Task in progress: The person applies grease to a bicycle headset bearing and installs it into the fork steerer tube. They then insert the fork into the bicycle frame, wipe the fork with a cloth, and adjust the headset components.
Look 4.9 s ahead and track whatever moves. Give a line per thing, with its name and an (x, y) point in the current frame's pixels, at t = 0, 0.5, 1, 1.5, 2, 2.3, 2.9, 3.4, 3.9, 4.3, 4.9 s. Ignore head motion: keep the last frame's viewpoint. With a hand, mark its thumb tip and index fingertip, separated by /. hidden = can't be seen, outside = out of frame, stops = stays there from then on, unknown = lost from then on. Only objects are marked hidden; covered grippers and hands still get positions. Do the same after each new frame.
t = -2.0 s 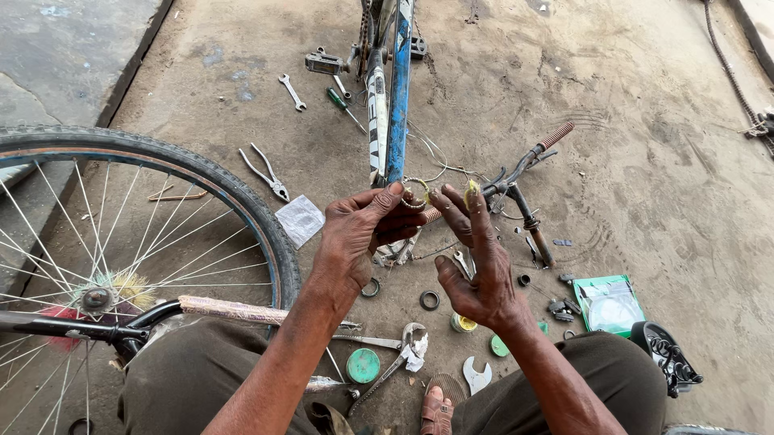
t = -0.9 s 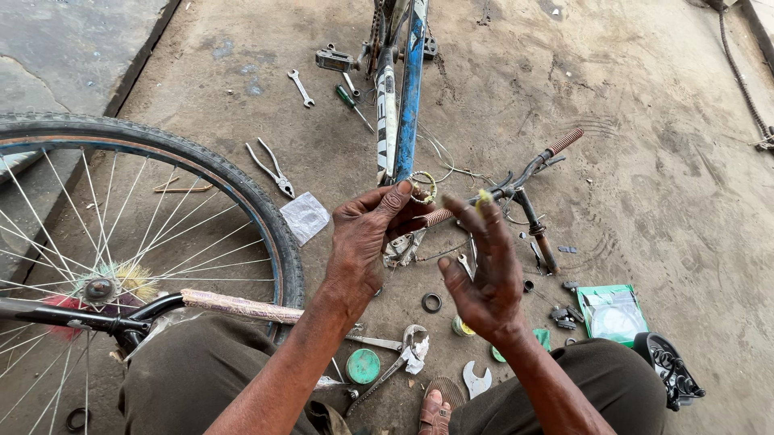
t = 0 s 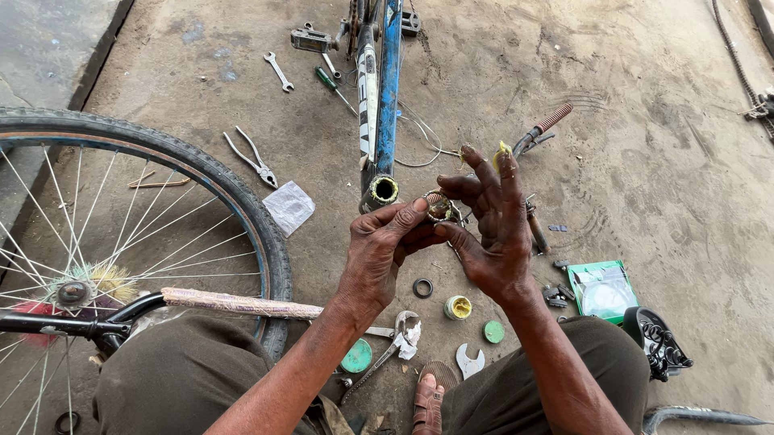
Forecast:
caged ball bearing ring: (438, 207) (422, 206) (404, 181) (404, 179) (417, 196) (431, 212) (403, 193) (400, 189) (405, 188) (411, 196) (399, 184)
left hand: (420, 206)/(431, 210) (406, 193)/(423, 206) (385, 175)/(404, 179) (386, 177)/(403, 177) (401, 191)/(422, 198) (410, 200)/(429, 210) (394, 184)/(405, 192) (390, 177)/(401, 185) (388, 180)/(405, 183) (398, 186)/(412, 190) (381, 178)/(401, 180)
right hand: (437, 233)/(504, 154) (448, 245)/(503, 157) (426, 255)/(456, 195) (421, 249)/(461, 180) (417, 234)/(469, 167) (431, 232)/(473, 160) (450, 226)/(441, 175) (458, 227)/(421, 206) (432, 247)/(424, 202) (441, 219)/(419, 186) (415, 248)/(411, 191)

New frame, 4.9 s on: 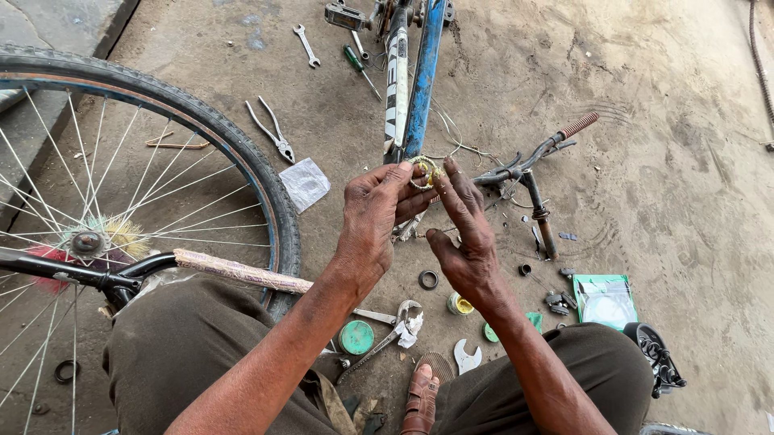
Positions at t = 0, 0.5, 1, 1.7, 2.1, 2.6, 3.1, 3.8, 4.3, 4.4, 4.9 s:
caged ball bearing ring: (422, 172) (423, 172) (423, 175) (425, 174) (426, 177) (434, 192) (436, 202) (426, 167) (347, 161) (341, 160) (245, 152)
left hand: (405, 164)/(424, 168) (403, 164)/(422, 168) (406, 167)/(422, 168) (407, 167)/(425, 171) (411, 170)/(429, 173) (417, 183)/(430, 186) (421, 192)/(434, 195) (413, 154)/(430, 159) unknown
right hand: (429, 238)/(434, 180) (432, 233)/(425, 192) (441, 226)/(416, 185) (472, 211)/(458, 162) (470, 211)/(441, 168) (464, 221)/(452, 162) (472, 223)/(443, 172) (443, 224)/(469, 158) (393, 258)/(376, 235) (397, 261)/(380, 241) (372, 273)/(376, 245)

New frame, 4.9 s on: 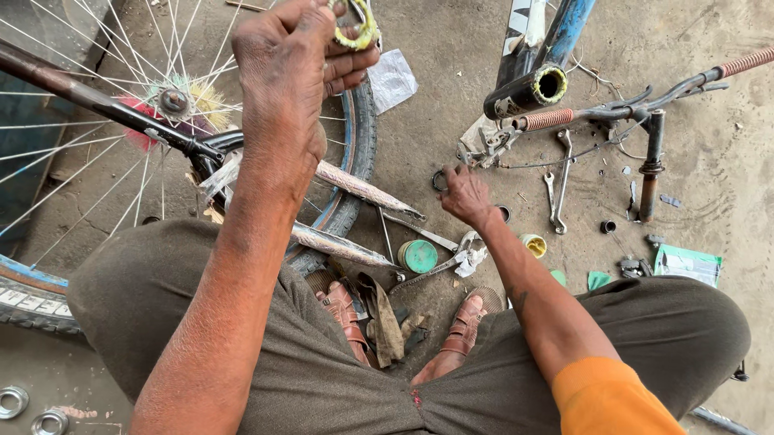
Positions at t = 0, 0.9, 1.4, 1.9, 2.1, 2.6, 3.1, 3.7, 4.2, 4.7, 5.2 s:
caged ball bearing ring: (352, 23) outside outside outside outside outside outside outside outside outside outside
black headset bearing cup: (440, 181) (438, 179) (400, 133) (397, 93) (392, 97) (345, 115) (385, 102) (395, 91) (315, 4) outside (280, 5)
left hand: (323, 9)/(347, 10) outside outside outside outside outside outside outside outside outside outside
right hand: (434, 197)/(444, 168) (434, 184)/(447, 167) (422, 123)/(407, 110) (445, 95)/(428, 57) (442, 96)/(425, 55) (394, 122)/(387, 59) (409, 111)/(415, 81) (416, 102)/(426, 94) (370, 63)/outside (358, 44)/outside (363, 50)/outside

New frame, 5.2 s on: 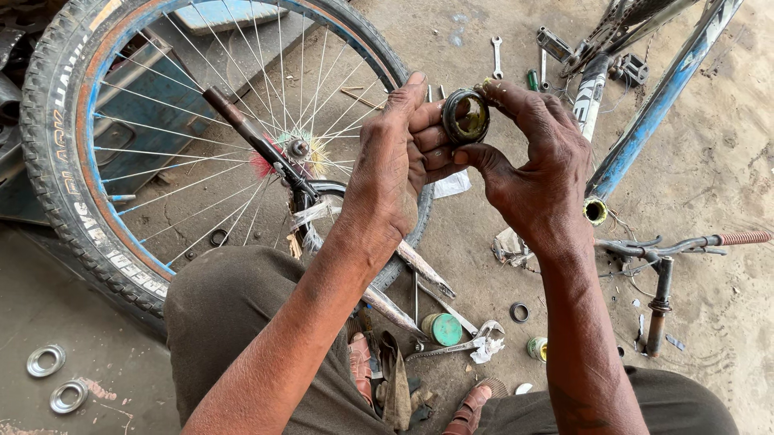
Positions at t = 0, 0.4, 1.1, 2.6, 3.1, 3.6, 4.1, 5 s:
caged ball bearing ring: (468, 116) (469, 118) (452, 132) (456, 155) (468, 148) stops
black headset bearing cup: (466, 116) (467, 118) (458, 128) (458, 154) (468, 147) stops
left hand: (407, 83)/(457, 103) (431, 90)/(465, 113) (432, 86)/(455, 139) (461, 134)/(438, 107) (483, 147)/(433, 76) (471, 117)/(430, 78) (456, 128)/(435, 99) (451, 129)/(454, 127)
right hand: (464, 150)/(490, 88) (464, 153)/(483, 94) (457, 155)/(470, 118) (489, 156)/(457, 148) (498, 153)/(471, 147) stops

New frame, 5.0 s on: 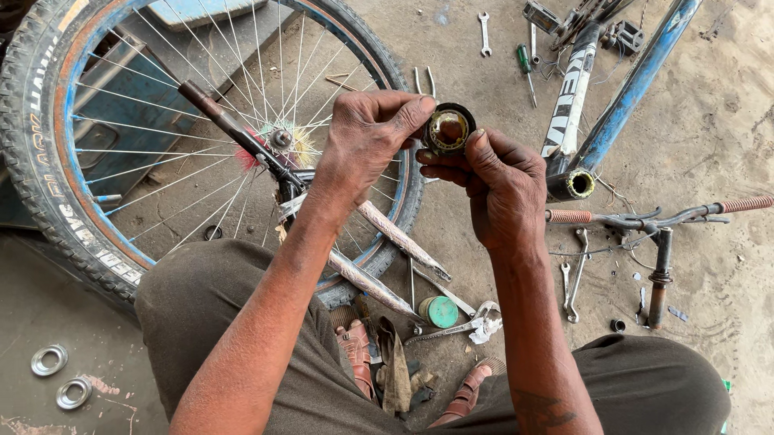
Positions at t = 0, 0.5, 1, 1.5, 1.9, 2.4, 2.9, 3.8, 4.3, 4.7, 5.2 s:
caged ball bearing ring: (449, 129) (462, 134) (467, 132) (466, 131) (464, 126) (459, 116) (460, 116) (458, 125) (467, 130) (462, 121) (463, 120)
black headset bearing cup: (449, 128) (463, 134) (468, 132) (467, 131) (465, 125) (460, 115) (461, 113) (459, 125) (467, 130) (462, 121) (464, 118)
left hand: (429, 107)/(434, 106) (443, 131)/(448, 126) (451, 126)/(458, 127) (451, 127)/(456, 125) (448, 123)/(453, 122) (436, 115)/(447, 117) (435, 117)/(449, 116) (437, 120)/(446, 124) (449, 124)/(458, 130) (443, 117)/(451, 124) (441, 119)/(450, 120)
right hand: (480, 135)/(450, 128) (499, 132)/(468, 129) (505, 146)/(494, 116) (497, 171)/(485, 142) (474, 179)/(483, 126) (441, 194)/(462, 126) (434, 190)/(469, 107) (478, 166)/(488, 111) (511, 171)/(480, 121) (492, 180)/(485, 113) (471, 177)/(469, 107)

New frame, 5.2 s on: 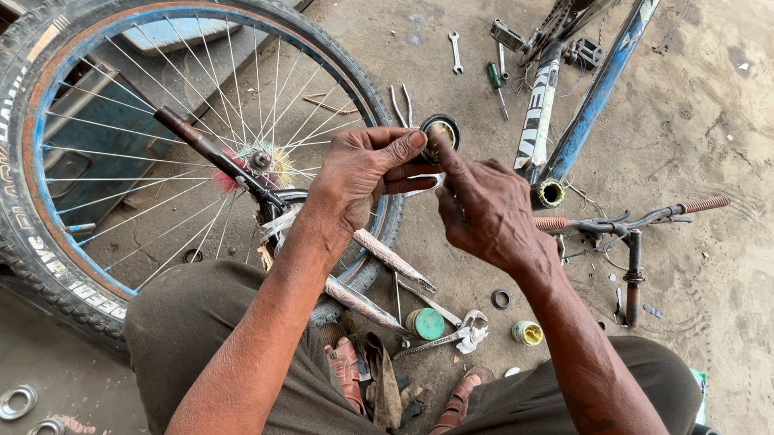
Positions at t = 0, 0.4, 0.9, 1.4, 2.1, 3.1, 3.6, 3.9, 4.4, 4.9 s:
caged ball bearing ring: (438, 137) (438, 129) (433, 128) (438, 136) (448, 154) hidden hidden hidden hidden (541, 18)
black headset bearing cup: (439, 135) (439, 128) (434, 125) (438, 133) (449, 154) hidden hidden hidden (559, 77) (539, 21)
black bicycle fork with wrapped legs: (288, 197) (288, 197) (288, 197) (288, 197) (288, 197) (301, 197) (341, 170) (476, 195) (468, 236) (476, 206)
left hand: (417, 137)/(426, 137) (416, 135)/(424, 127) (417, 140)/(421, 129) (423, 144)/(424, 134) (435, 157)/(437, 149) (108, 19)/(92, 23) unknown
right hand: (449, 191)/(443, 125) (422, 209)/(450, 130) (416, 199)/(442, 129) (434, 191)/(452, 127) (455, 148)/(514, 67) (345, 221)/(354, 163) (393, 200)/(422, 140) (476, 211)/(521, 168) (463, 229)/(505, 192) (496, 255)/(549, 198)

